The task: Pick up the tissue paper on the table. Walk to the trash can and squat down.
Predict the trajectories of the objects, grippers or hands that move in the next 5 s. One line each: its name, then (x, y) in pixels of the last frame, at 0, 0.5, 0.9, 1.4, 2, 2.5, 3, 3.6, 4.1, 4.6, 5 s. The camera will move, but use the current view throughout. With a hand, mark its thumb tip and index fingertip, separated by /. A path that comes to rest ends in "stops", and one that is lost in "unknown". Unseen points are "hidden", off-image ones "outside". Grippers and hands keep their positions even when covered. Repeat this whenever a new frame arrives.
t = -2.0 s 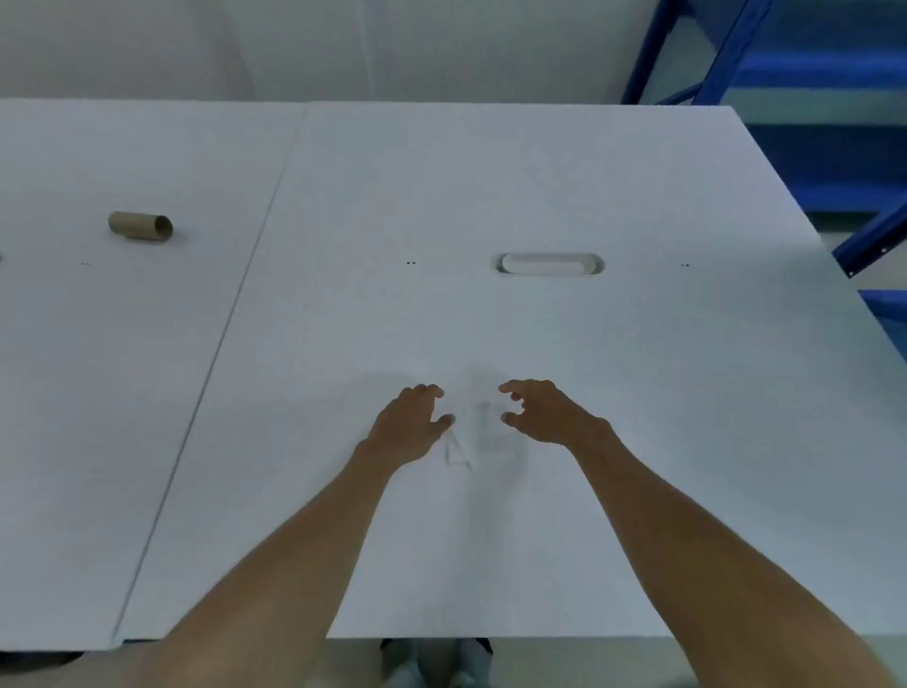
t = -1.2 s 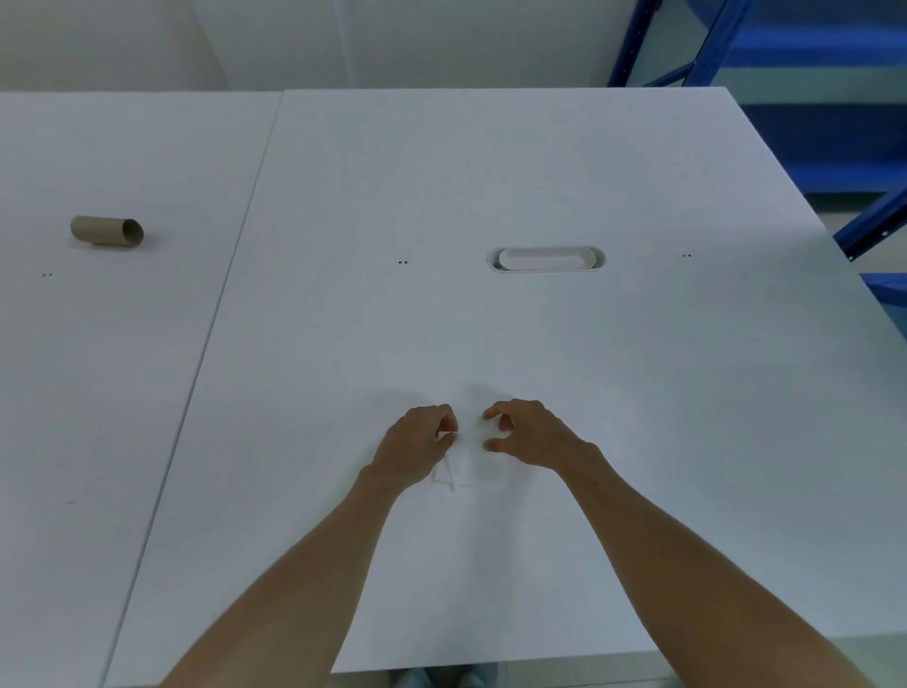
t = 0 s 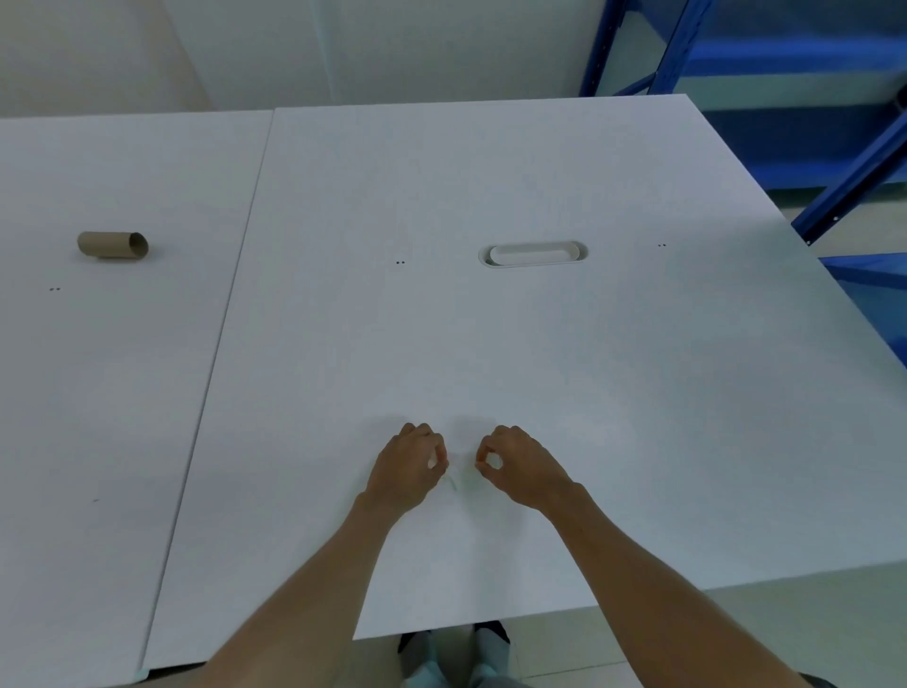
white folded tissue paper: (465, 471) (464, 465) (473, 383) (486, 252) (508, 55) outside outside outside hidden hidden hidden
left hand: (447, 454)/(442, 456) (445, 452)/(442, 453) (448, 371)/(448, 372) (455, 237)/(462, 236) (473, 45)/(479, 41) outside outside outside unknown
right hand: (479, 461)/(481, 461) (486, 461)/(485, 462) (494, 377)/(489, 379) (513, 244)/(504, 239) (544, 50)/(527, 63) outside outside outside unknown

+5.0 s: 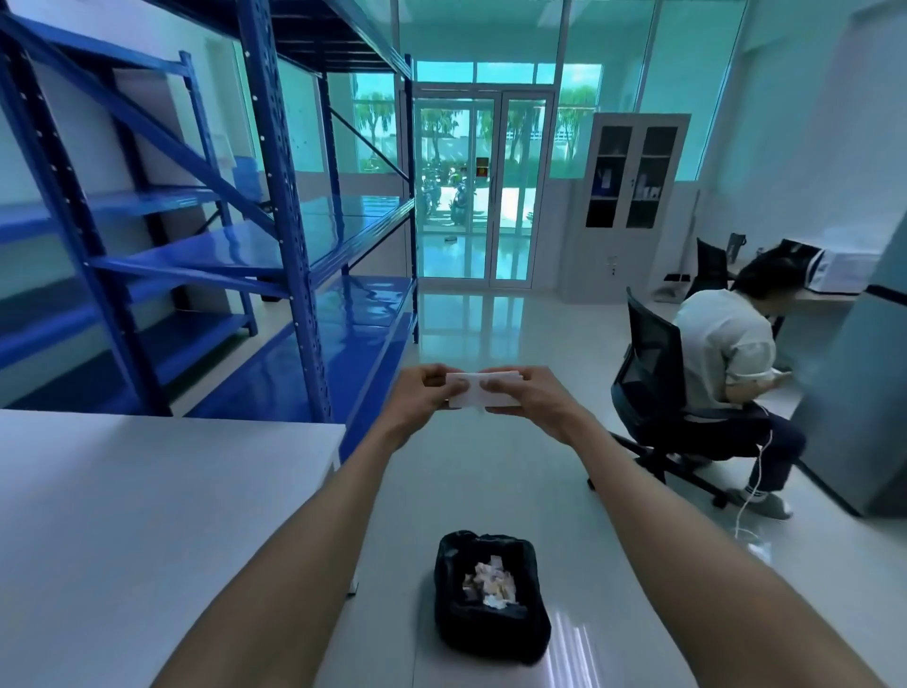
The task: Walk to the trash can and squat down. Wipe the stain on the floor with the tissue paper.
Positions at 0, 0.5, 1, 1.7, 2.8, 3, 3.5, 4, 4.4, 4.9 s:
white folded tissue paper: (478, 390) (498, 446) (508, 623) outside outside outside outside outside outside outside
left hand: (464, 384)/(463, 379) (485, 447)/(483, 443) (498, 622)/(501, 616) outside/(483, 679) outside outside outside outside outside outside
right hand: (483, 384)/(480, 383) (504, 443)/(500, 441) (510, 618)/(505, 611) (492, 686)/(487, 679) outside outside outside outside outside outside

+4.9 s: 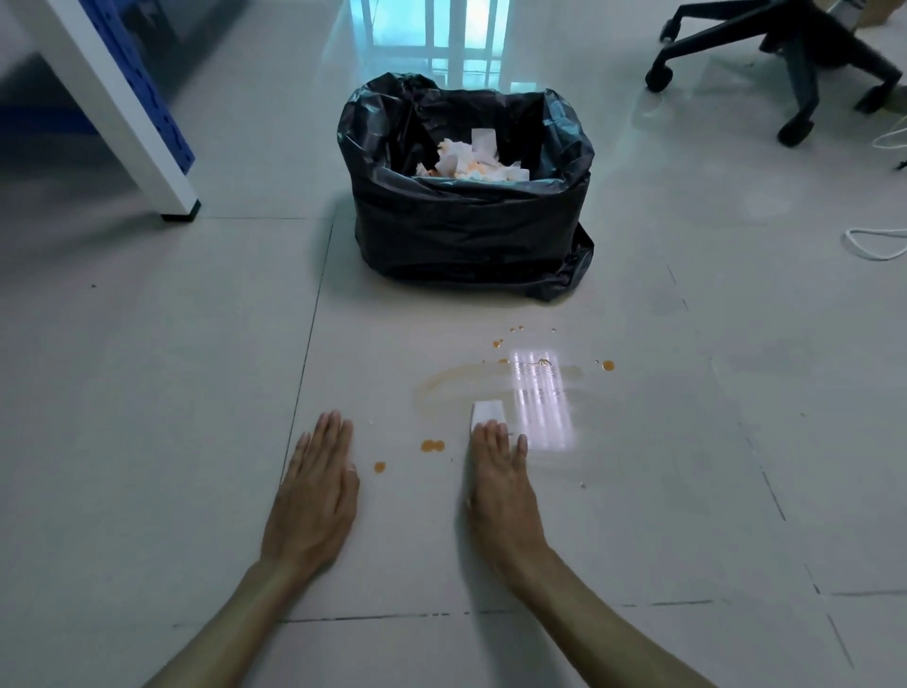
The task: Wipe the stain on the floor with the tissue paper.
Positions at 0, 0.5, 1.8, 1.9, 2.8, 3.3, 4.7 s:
white folded tissue paper: (489, 416) (427, 442) (550, 405) (611, 391) (478, 380) (571, 314) (386, 426)
left hand: (348, 465)/(342, 419) (336, 462)/(339, 418) (353, 449)/(341, 412) (358, 436)/(346, 397) (361, 405)/(354, 365) (365, 405)/(358, 367) (341, 408)/(346, 375)
right hand: (493, 480)/(492, 416) (470, 493)/(437, 455) (582, 463)/(559, 409) (627, 452)/(617, 392) (508, 442)/(490, 416) (559, 358)/(570, 317) (438, 484)/(406, 445)

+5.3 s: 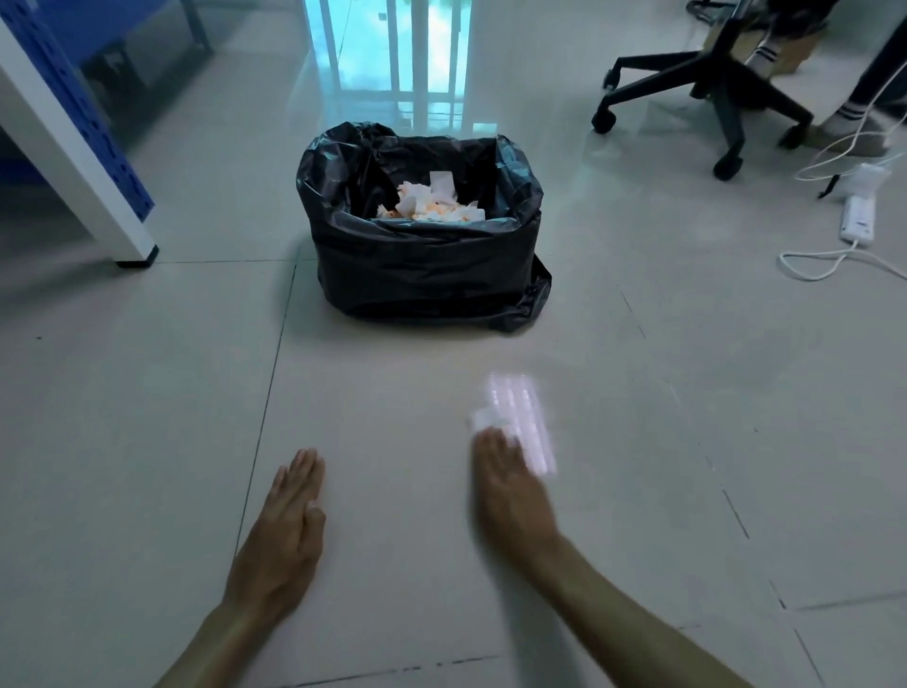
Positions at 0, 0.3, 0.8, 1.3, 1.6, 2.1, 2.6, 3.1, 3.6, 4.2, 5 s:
white folded tissue paper: (490, 423) (366, 524) (624, 469) (471, 514) (618, 441) (401, 455) (555, 364) (395, 414) (550, 423) (422, 489) (463, 489)
left hand: (310, 502)/(315, 456) (309, 508)/(314, 461) (321, 510)/(319, 464) (323, 516)/(315, 464) (329, 519)/(316, 464) (326, 511)/(317, 460) (319, 454)/(319, 418) (317, 457)/(322, 420) (327, 476)/(319, 437) (318, 489)/(318, 449) (319, 493)/(317, 451)
right hand: (505, 484)/(496, 446) (422, 597)/(389, 546) (629, 534)/(621, 474) (529, 587)/(491, 536) (626, 490)/(619, 439) (440, 518)/(417, 492) (538, 410)/(553, 364) (435, 457)/(404, 415) (553, 477)/(555, 423) (459, 494)/(431, 482) (441, 549)/(450, 499)

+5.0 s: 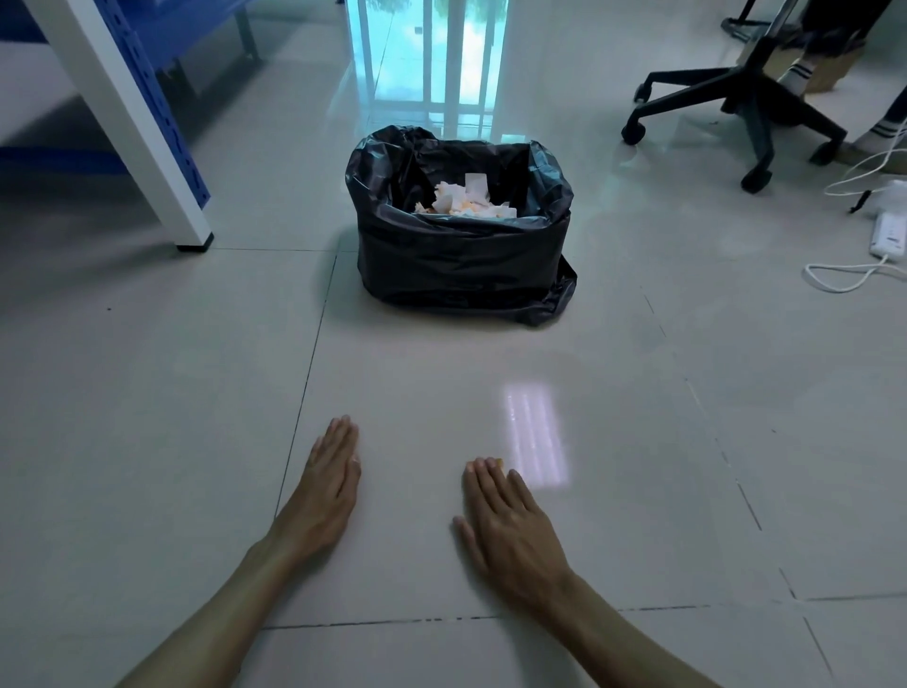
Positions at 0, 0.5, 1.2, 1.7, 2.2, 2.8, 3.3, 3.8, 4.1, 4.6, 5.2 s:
white folded tissue paper: (486, 462) (565, 419) (495, 473) (438, 516) (611, 481) (635, 447) (398, 486) (637, 417) (516, 388) (592, 379) (399, 374)
left hand: (354, 458)/(352, 421) (359, 469)/(348, 423) (359, 471)/(349, 424) (358, 471)/(349, 425) (363, 473)/(351, 426) (363, 473)/(353, 426) (364, 471)/(350, 424) (374, 433)/(357, 392) (370, 435)/(356, 392) stops
right hand: (464, 514)/(473, 472) (528, 450)/(562, 419) (626, 467)/(652, 441) (433, 580)/(431, 521) (562, 519)/(601, 479) (590, 474)/(629, 440) (379, 565)/(392, 494) (599, 434)/(639, 416) (481, 420)/(510, 387) (560, 404)/(591, 377) (381, 417)/(394, 384)

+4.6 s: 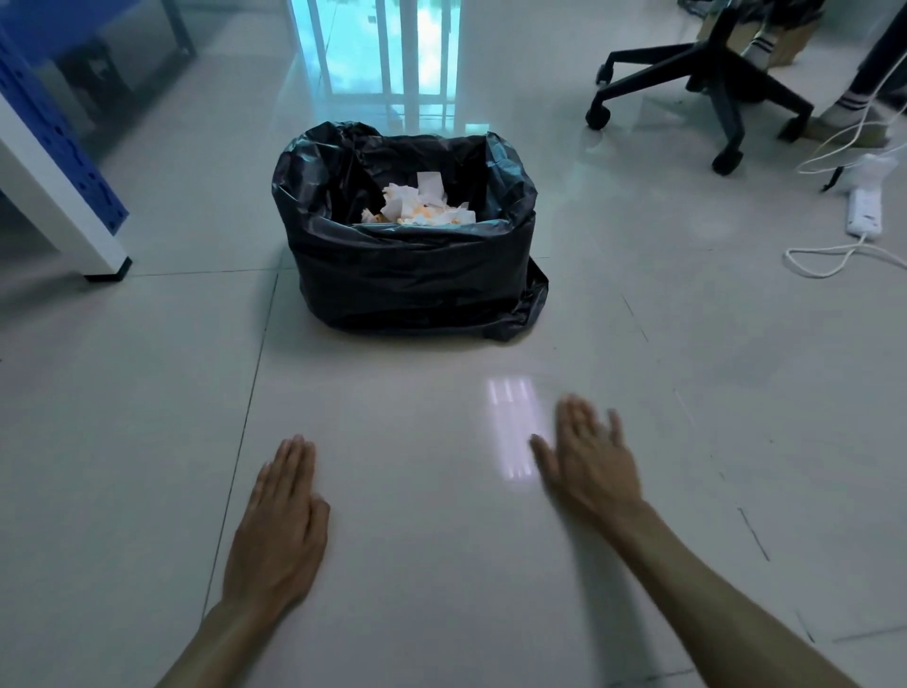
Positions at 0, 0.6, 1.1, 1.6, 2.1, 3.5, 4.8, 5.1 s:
white folded tissue paper: (572, 401) (352, 414) (573, 373) (338, 407) (565, 373) (405, 442) (612, 464) (404, 547)
left hand: (315, 495)/(303, 442) (312, 492)/(297, 439) (311, 493)/(291, 441) (308, 493)/(291, 439) (315, 494)/(296, 441) (301, 490)/(290, 438) (307, 545)/(293, 484) (307, 547)/(293, 486)
right hand: (539, 434)/(571, 397) (332, 469)/(348, 425) (541, 390)/(569, 369) (337, 440)/(331, 404) (546, 392)/(563, 370) (407, 488)/(401, 451) (608, 500)/(611, 465) (404, 601)/(411, 567)

